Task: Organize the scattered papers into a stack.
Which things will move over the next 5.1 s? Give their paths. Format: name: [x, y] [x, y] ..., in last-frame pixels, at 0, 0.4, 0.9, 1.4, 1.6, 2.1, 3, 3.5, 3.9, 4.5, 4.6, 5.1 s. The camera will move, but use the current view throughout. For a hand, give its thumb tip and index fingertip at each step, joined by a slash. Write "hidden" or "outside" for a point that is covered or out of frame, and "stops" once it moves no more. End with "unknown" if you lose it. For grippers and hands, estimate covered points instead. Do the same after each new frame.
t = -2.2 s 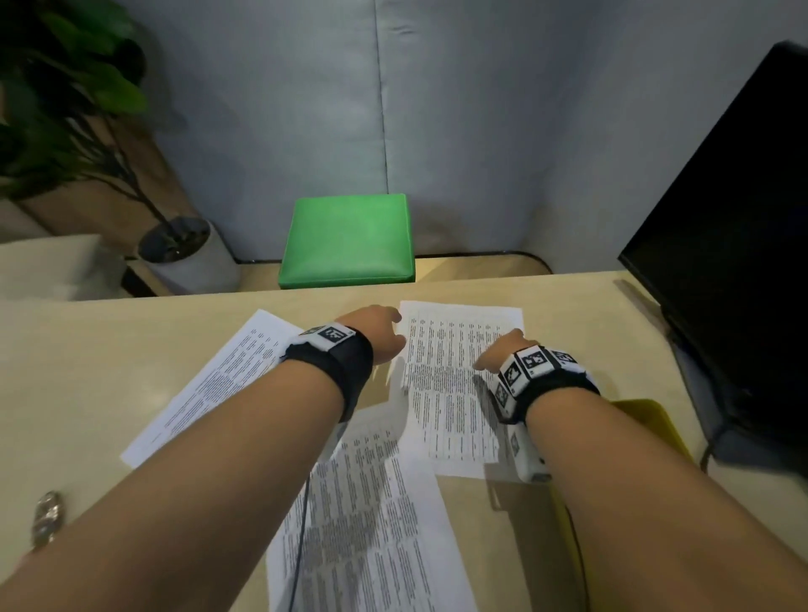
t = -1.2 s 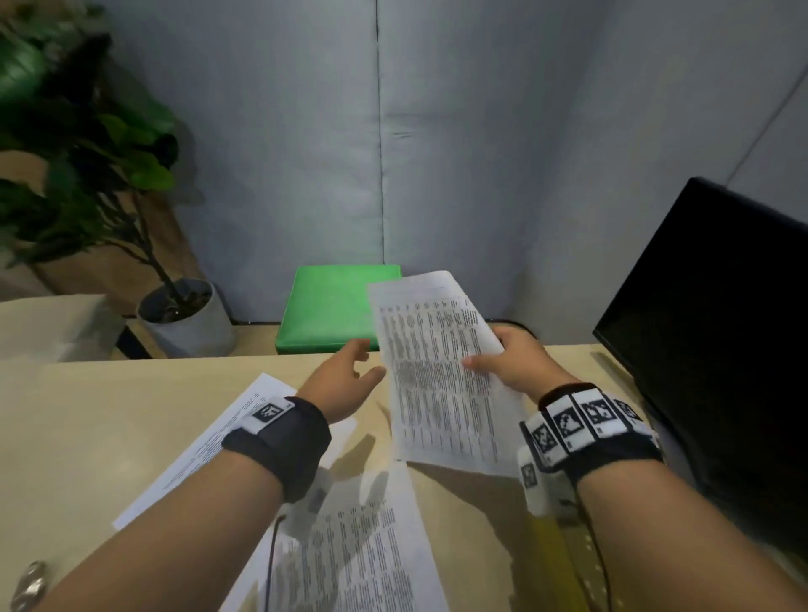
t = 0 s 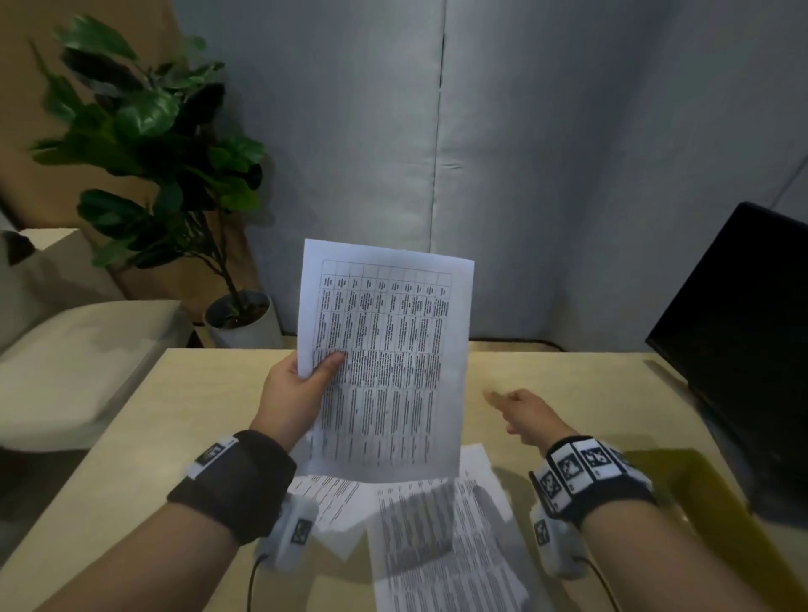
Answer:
printed paper sheet: [385, 366] [375, 387] [376, 386] [390, 367] [401, 357] [397, 339] [406, 341] [417, 345] [422, 352] [414, 355] [414, 344] [443, 323]
printed paper sheet: [444, 555] [438, 557] [444, 551] [469, 500] [465, 483] [506, 391] [490, 379] [488, 396] [486, 403] [494, 415] [498, 398] [570, 260]
printed paper sheet: [335, 505] [335, 505] [335, 505] [335, 505] [335, 505] [335, 505] [335, 505] [335, 505] [317, 427] [238, 299] [268, 295] [319, 225]
left hand: [338, 353]/[340, 345] [328, 376]/[331, 365] [329, 376]/[331, 366] [343, 354]/[344, 345] [351, 340]/[353, 331] [341, 320]/[326, 298] [312, 368]/[307, 376] [306, 430]/[294, 426] [313, 441]/[287, 424] [337, 355]/[332, 343] [339, 347]/[335, 331] [367, 311]/[377, 319]
right hand: [485, 387]/[495, 403] [466, 508]/[503, 472] [480, 506]/[512, 461] [489, 415]/[493, 401] [486, 359]/[487, 344] [487, 317]/[478, 291] [474, 318]/[474, 293] [483, 328]/[484, 304] [484, 339]/[486, 314] [484, 335]/[487, 307] [485, 327]/[487, 300] [521, 304]/[527, 277]

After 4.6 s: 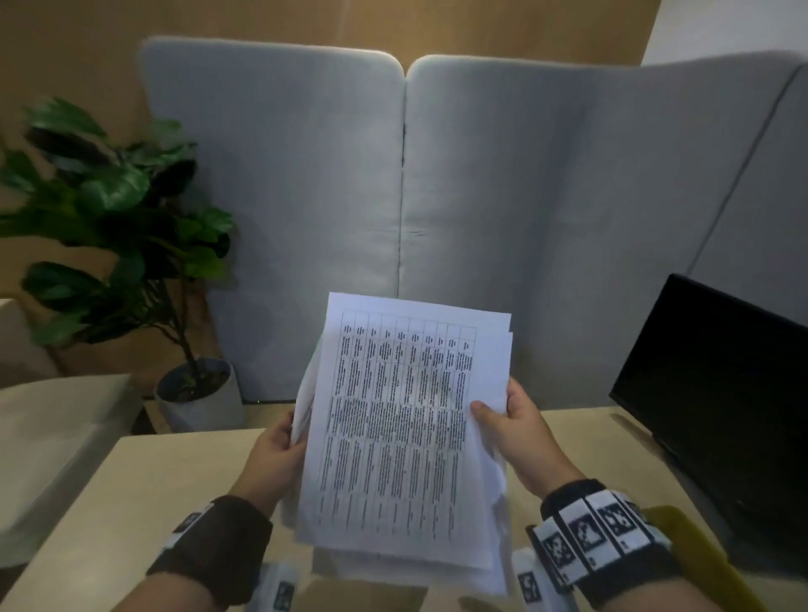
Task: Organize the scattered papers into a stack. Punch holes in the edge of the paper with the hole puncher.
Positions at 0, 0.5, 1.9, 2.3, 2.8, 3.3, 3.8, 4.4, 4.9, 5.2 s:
printed paper sheet: [408, 424] [440, 407] [445, 498] [447, 487] [447, 491] [447, 494] [437, 496] [253, 473] [136, 488] [120, 498]
printed paper sheet: [500, 480] [545, 349] hidden hidden hidden hidden hidden hidden hidden hidden
printed paper sheet: [303, 416] [382, 375] hidden hidden hidden hidden hidden hidden hidden hidden
left hand: [332, 433]/[326, 415] [373, 403]/[378, 407] [387, 480]/[385, 463] [390, 469]/[386, 455] [386, 477]/[383, 460] [387, 485]/[379, 469] [371, 495]/[368, 479] [161, 461]/[164, 448] [27, 493]/[29, 479] [20, 506]/[17, 497]
right hand: [476, 403]/[474, 375] [509, 381]/[511, 354] [501, 463]/[500, 449] [500, 455]/[497, 439] [503, 458]/[501, 447] [504, 465]/[501, 451] [493, 469]/[490, 457] [334, 516]/[348, 489] outside outside

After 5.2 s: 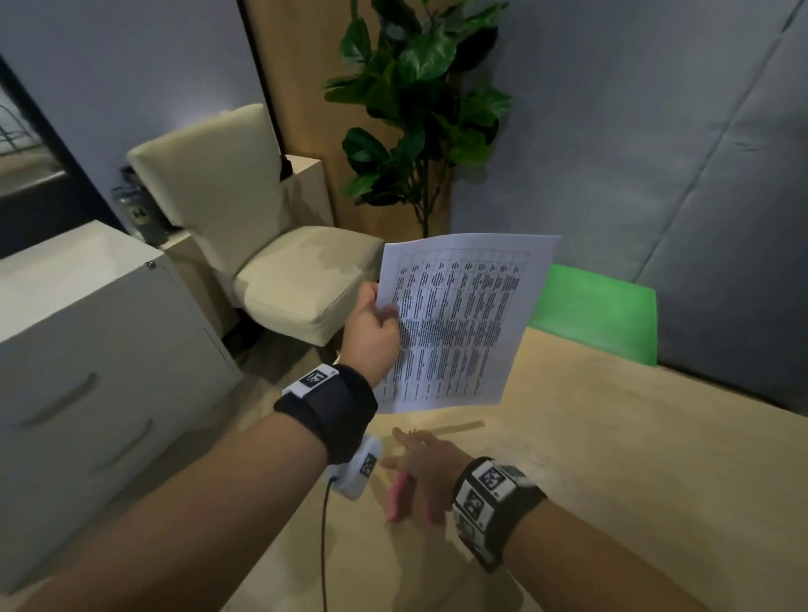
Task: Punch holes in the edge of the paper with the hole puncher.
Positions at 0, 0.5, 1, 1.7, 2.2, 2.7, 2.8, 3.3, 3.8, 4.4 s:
printed paper sheet: [454, 328] [479, 337] [621, 362] outside outside outside outside outside outside outside
pink-handled hole puncher: [404, 486] [412, 482] [584, 434] outside outside outside outside outside outside hidden
left hand: [393, 305]/[398, 298] [419, 309]/[427, 291] [558, 316]/[565, 301] [735, 440]/[744, 433] [750, 466]/[789, 456] [772, 462]/[799, 445] [774, 458]/[795, 447] outside outside outside
right hand: [439, 517]/[384, 459] [432, 511]/[404, 468] [574, 461]/[564, 427] outside outside outside outside outside outside unknown

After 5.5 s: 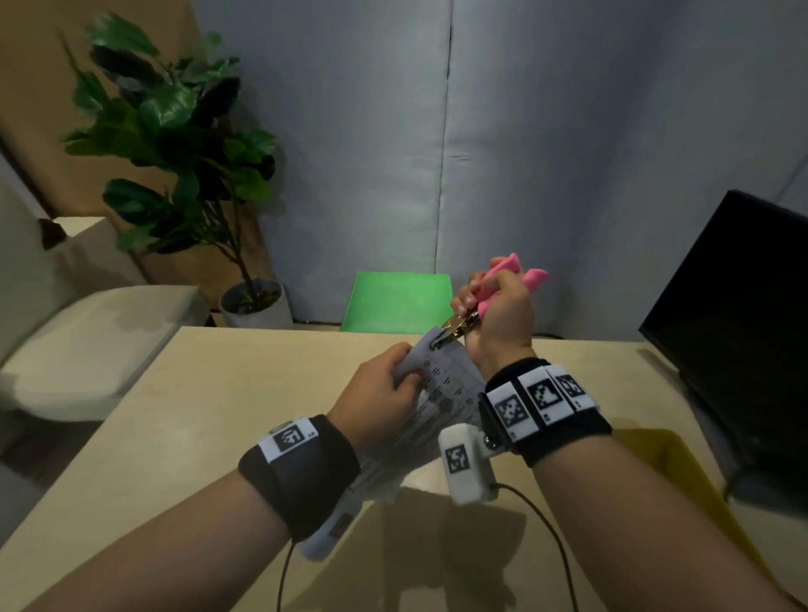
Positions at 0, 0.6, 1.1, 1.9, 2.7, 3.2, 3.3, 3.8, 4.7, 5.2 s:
printed paper sheet: [410, 427] [386, 470] [386, 476] [387, 488] [388, 472] [389, 442] [385, 441] [380, 452] [375, 459] [374, 459]
pink-handled hole puncher: [486, 303] [468, 373] [461, 391] [463, 409] [471, 383] [481, 379] [482, 375] [487, 376] [473, 375] [472, 375]
left hand: [420, 372]/[426, 370] [412, 411]/[406, 427] [411, 418]/[401, 433] [415, 430]/[408, 442] [412, 409]/[410, 425] [394, 376]/[396, 391] [390, 373]/[393, 389] [373, 379]/[381, 393] [377, 384]/[378, 399] [388, 372]/[373, 338]
right hand: [478, 286]/[490, 268] [467, 360]/[479, 344] [460, 379]/[475, 360] [457, 395]/[478, 382] [470, 368]/[469, 352] [477, 362]/[471, 347] [477, 358]/[473, 346] [475, 358]/[488, 344] [464, 361]/[473, 347] [466, 362]/[473, 346]

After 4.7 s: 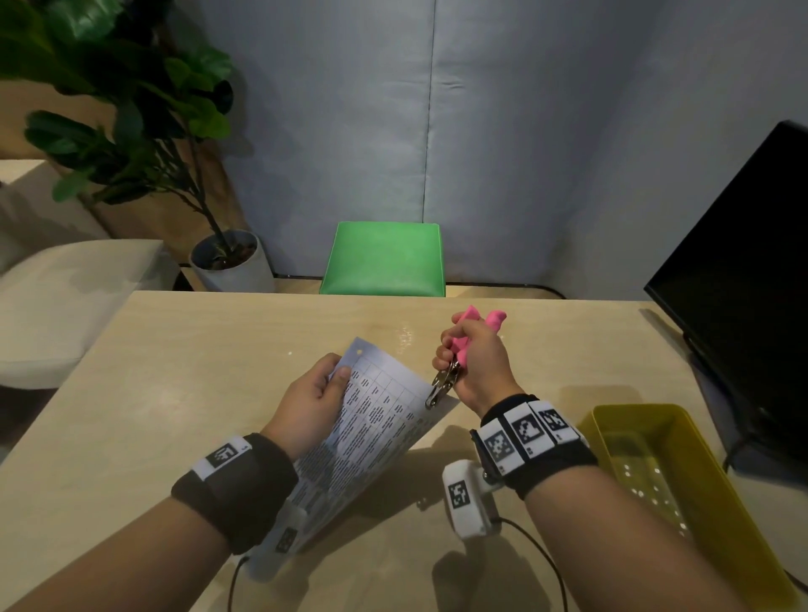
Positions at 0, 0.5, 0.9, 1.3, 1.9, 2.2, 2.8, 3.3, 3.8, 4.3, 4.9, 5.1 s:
printed paper sheet: [347, 454] [346, 453] [340, 465] [341, 477] [341, 478] [339, 476] [340, 486] [345, 486] [337, 478] [338, 463] [354, 479] [368, 480]
pink-handled hole puncher: [461, 353] [460, 354] [460, 349] [451, 357] [450, 356] [447, 358] [450, 362] [453, 359] [457, 355] [469, 365] [457, 365] [445, 356]
left hand: [348, 367]/[350, 385] [360, 356]/[342, 314] [417, 375]/[412, 376] [408, 376]/[408, 383] [409, 380]/[407, 388] [406, 376]/[406, 382] [410, 385]/[411, 390] [415, 387]/[414, 393] [403, 381]/[401, 388] [378, 362]/[373, 372] [363, 360]/[361, 366] [401, 367]/[398, 363]
right hand: [451, 337]/[461, 321] [453, 338]/[462, 321] [450, 336]/[461, 318] [440, 341]/[454, 317] [437, 341]/[462, 317] [435, 343]/[462, 321] [436, 348]/[448, 328] [444, 342]/[446, 326] [438, 345]/[438, 327] [439, 365]/[438, 342] [431, 368]/[420, 347] [421, 360]/[407, 338]

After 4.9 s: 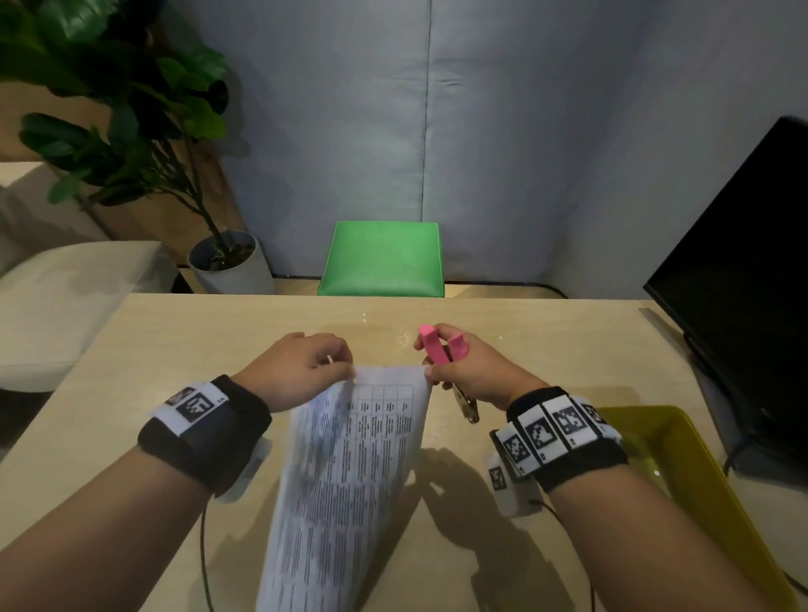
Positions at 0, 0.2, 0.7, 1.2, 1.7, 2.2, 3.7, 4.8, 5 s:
printed paper sheet: [347, 486] [357, 493] [363, 505] [368, 502] [366, 490] [365, 480] [355, 465] [48, 516] [48, 516]
pink-handled hole puncher: [452, 368] [439, 360] [467, 351] [478, 325] [462, 330] [460, 333] [463, 364] [217, 320] [220, 325]
left hand: [356, 364]/[354, 370] [394, 371]/[392, 367] [390, 381]/[401, 368] [396, 375]/[408, 360] [400, 373]/[412, 361] [399, 375]/[411, 361] [390, 370]/[402, 356] [275, 397]/[291, 391] [249, 391]/[268, 378]
right hand: [425, 372]/[414, 350] [415, 364]/[401, 341] [444, 318]/[446, 320] [469, 289]/[477, 289] [447, 302]/[461, 298] [447, 317]/[459, 302] [451, 347]/[460, 332] [221, 273]/[215, 302] [232, 299]/[224, 316]

